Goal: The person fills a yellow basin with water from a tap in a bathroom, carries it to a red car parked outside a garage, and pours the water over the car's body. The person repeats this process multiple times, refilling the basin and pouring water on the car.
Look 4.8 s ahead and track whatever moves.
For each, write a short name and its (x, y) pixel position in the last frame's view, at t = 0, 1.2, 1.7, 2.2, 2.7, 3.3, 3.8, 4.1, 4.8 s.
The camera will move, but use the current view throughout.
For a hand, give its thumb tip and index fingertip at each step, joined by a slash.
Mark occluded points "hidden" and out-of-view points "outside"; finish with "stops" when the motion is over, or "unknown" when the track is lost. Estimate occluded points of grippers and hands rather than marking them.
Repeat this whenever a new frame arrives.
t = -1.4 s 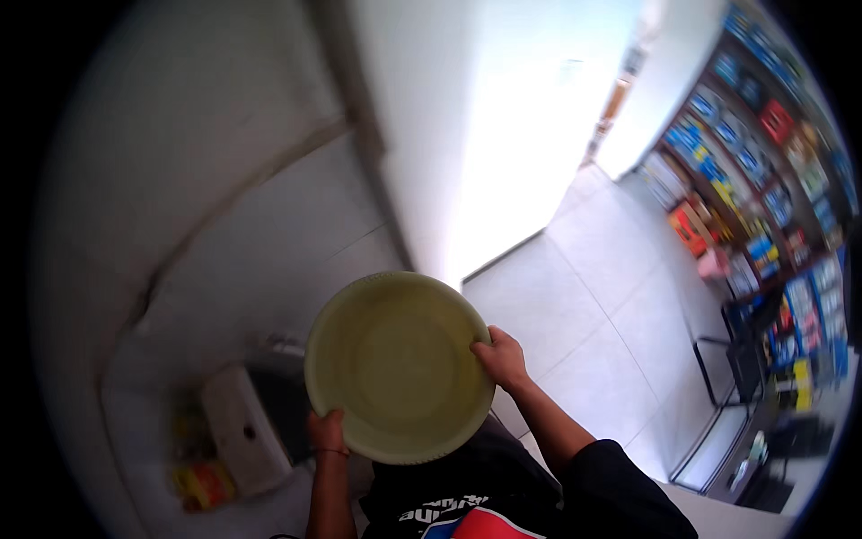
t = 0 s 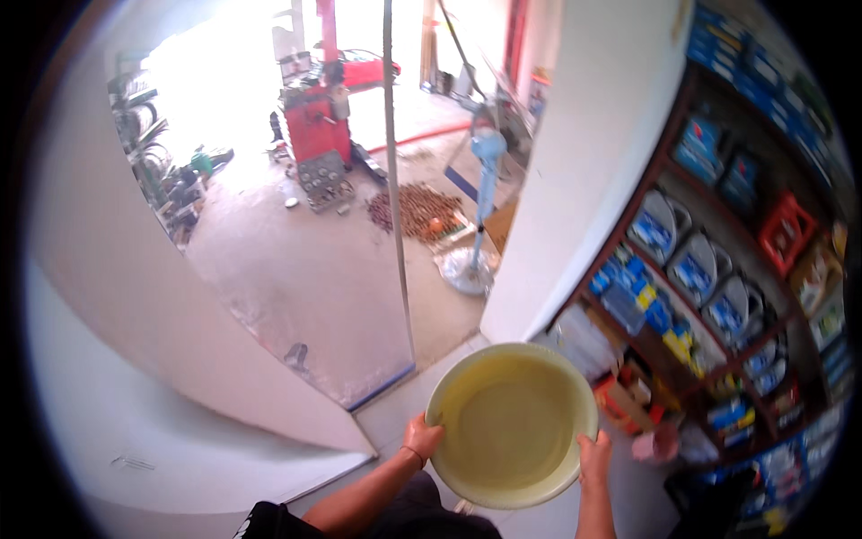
yellow plastic basin: (512, 424) (347, 268) (327, 196) (368, 144) (406, 133) (428, 114) (415, 103) (407, 100) (385, 96)
left hand: (440, 426)/(441, 418) (322, 301)/(314, 302) (300, 216)/(294, 214) (343, 151)/(342, 148) (383, 138)/(382, 139) (410, 116)/(409, 118) (399, 106)/(398, 108) (393, 101)/(392, 103) (375, 98)/(373, 100)
right hand: (581, 437)/(583, 433) (382, 244)/(379, 246) (357, 184)/(357, 187) (396, 142)/(396, 144) (429, 131)/(431, 133) (447, 113)/(448, 114) (430, 101)/(431, 102) (422, 99)/(422, 100) (398, 94)/(398, 95)

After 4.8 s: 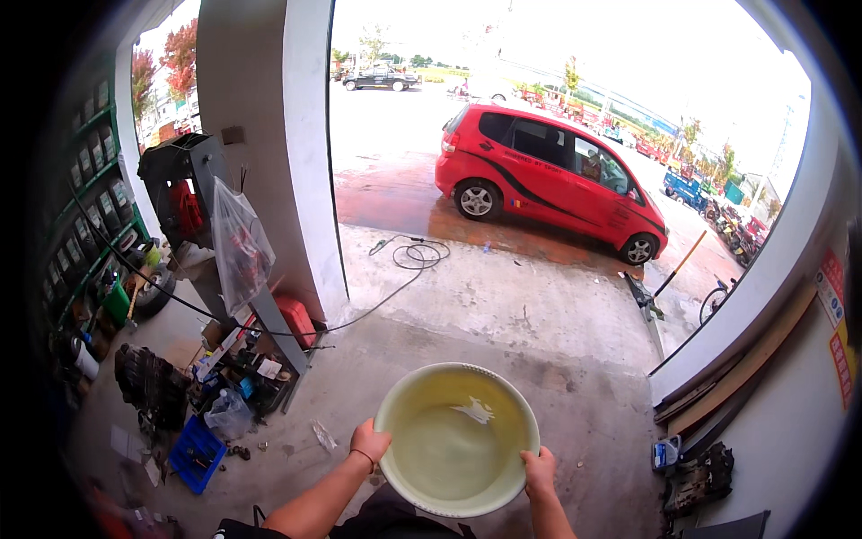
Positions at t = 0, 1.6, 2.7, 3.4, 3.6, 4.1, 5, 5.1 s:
yellow plastic basin: (457, 438) (602, 283) (426, 282) (527, 206) (592, 219) (651, 306) (678, 298) (670, 289)
left hand: (387, 436)/(387, 428) (568, 274)/(571, 275) (406, 310)/(392, 310) (502, 207)/(501, 207) (565, 217)/(566, 217) (628, 266)/(630, 269) (489, 261)/(482, 265) (490, 260)/(483, 264)
right hand: (524, 454)/(526, 450) (634, 295)/(635, 295) (449, 261)/(444, 267) (553, 212)/(552, 214) (614, 224)/(616, 226) (659, 312)/(659, 318) (683, 303)/(683, 307) (680, 297)/(680, 300)

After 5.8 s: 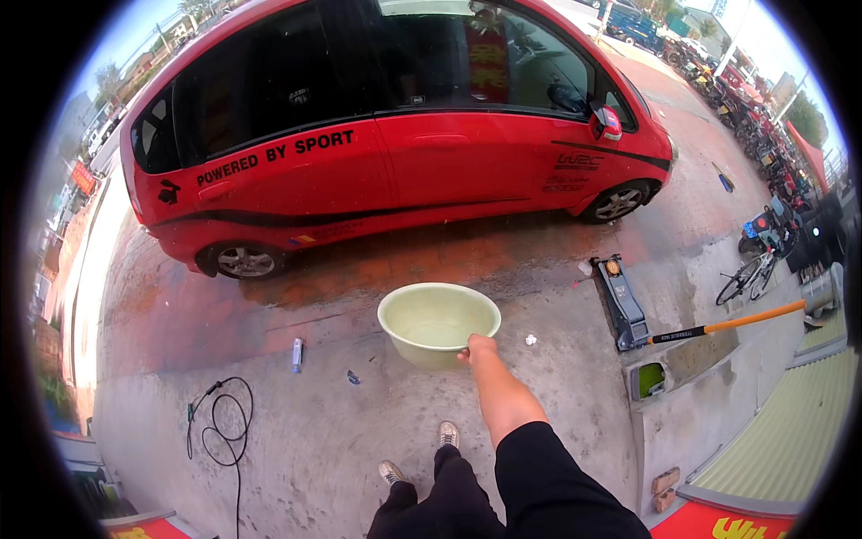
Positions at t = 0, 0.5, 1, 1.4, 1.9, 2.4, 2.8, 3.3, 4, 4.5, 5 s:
yellow plastic basin: (439, 325) (551, 329) (506, 388) (395, 393) (326, 473) outside hidden hidden hidden hidden hidden
left hand: outside (320, 523)/(314, 513) outside outside outside outside unknown
right hand: (474, 336)/(470, 336) (587, 322)/(584, 327) (545, 406)/(544, 402) (451, 406)/(451, 403) (362, 478)/(365, 474) outside outside unknown

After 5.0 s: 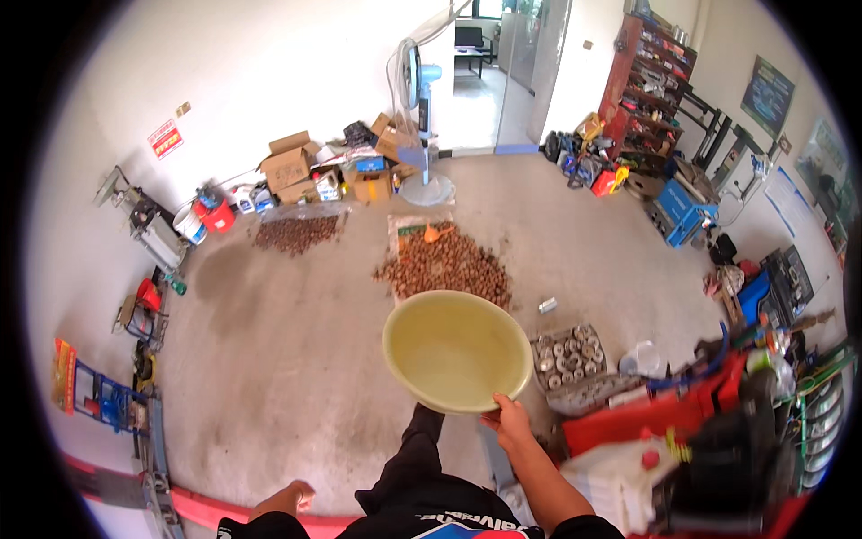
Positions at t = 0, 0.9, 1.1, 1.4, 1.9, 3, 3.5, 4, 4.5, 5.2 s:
yellow plastic basin: (457, 352) (540, 180) (512, 141) (481, 98) (486, 103) (565, 95) (601, 91) (633, 104) (623, 106) (620, 110)
left hand: (311, 498)/(312, 503) (431, 253)/(427, 260) (420, 220)/(421, 229) (443, 187)/(444, 191) (489, 98)/(487, 101) (549, 84)/(547, 84) (586, 87)/(587, 91) (621, 99)/(621, 103) (615, 95)/(616, 99) (615, 103)/(614, 108)
right hand: (497, 404)/(495, 405) (564, 193)/(562, 197) (537, 155)/(534, 159) (501, 118)/(499, 119) (499, 109)/(499, 112) (566, 100)/(566, 103) (603, 102)/(602, 106) (631, 104)/(631, 108) (628, 120)/(631, 123) (638, 119)/(640, 120)

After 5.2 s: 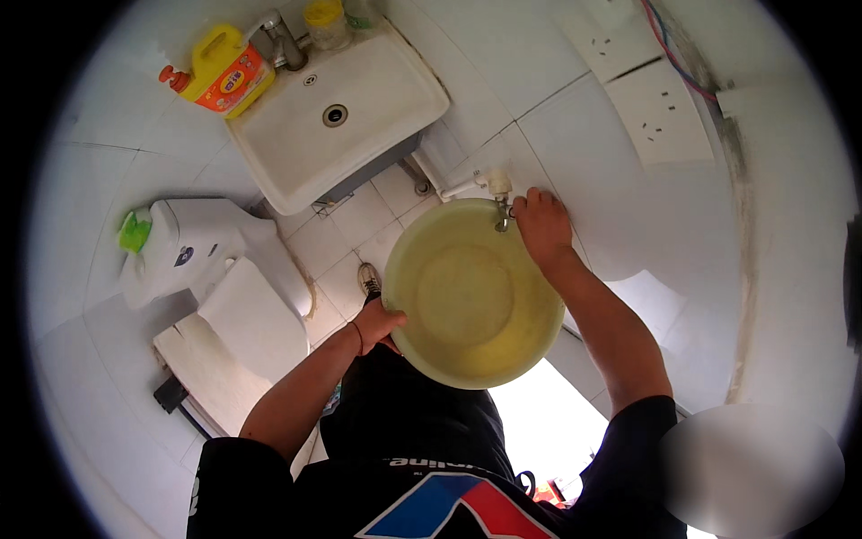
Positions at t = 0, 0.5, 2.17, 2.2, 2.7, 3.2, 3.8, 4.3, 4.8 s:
yellow plastic basin: (473, 294) (468, 292) (441, 258) (440, 257) (438, 254) (435, 250) stops
metal tap handle: (510, 208) (521, 211) (498, 188) stops
left hand: (411, 320)/(416, 309) (407, 319)/(410, 308) (296, 319)/(292, 319) (296, 321)/(293, 320) (309, 317)/(304, 307) (306, 324)/(303, 315) (312, 327)/(310, 317) (312, 340)/(310, 331) (304, 356)/(303, 347)
right hand: (529, 218)/(528, 209) (528, 219)/(531, 204) (471, 327)/(468, 317) (471, 326)/(467, 316) (468, 322)/(466, 311) (465, 317)/(464, 304) (470, 315)/(468, 305) (468, 311)/(464, 302) (465, 308)/(462, 299)

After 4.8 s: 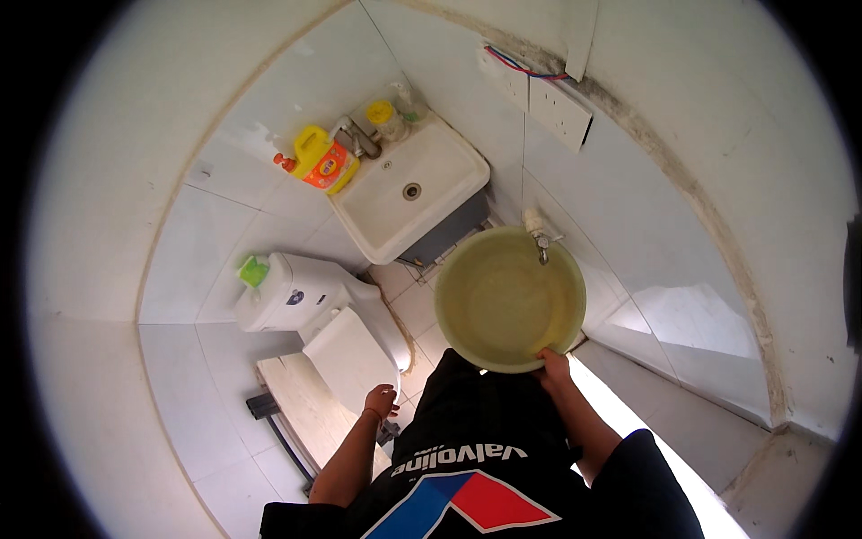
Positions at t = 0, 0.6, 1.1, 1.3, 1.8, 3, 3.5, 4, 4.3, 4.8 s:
yellow plastic basin: (510, 299) (509, 297) (511, 287) (504, 296) (509, 309) (551, 333) (546, 329) (551, 329) (549, 326) (545, 324)
white cigarette: (399, 388) hidden hidden hidden (392, 389) hidden (605, 387) (610, 410) stops
left hand: (394, 393)/(394, 387) (389, 381)/(390, 374) (390, 376)/(391, 369) (389, 380)/(389, 373) (401, 396)/(393, 385) (501, 359)/(501, 348) stops
right hand: (539, 354)/(538, 347) (539, 351)/(538, 345) (541, 341)/(541, 333) (536, 345)/(536, 337) (546, 356)/(545, 347) (577, 391)/(577, 379) (600, 384)/(602, 387) (611, 413)/(611, 413) (608, 420)/(608, 419) (603, 422)/(604, 419)

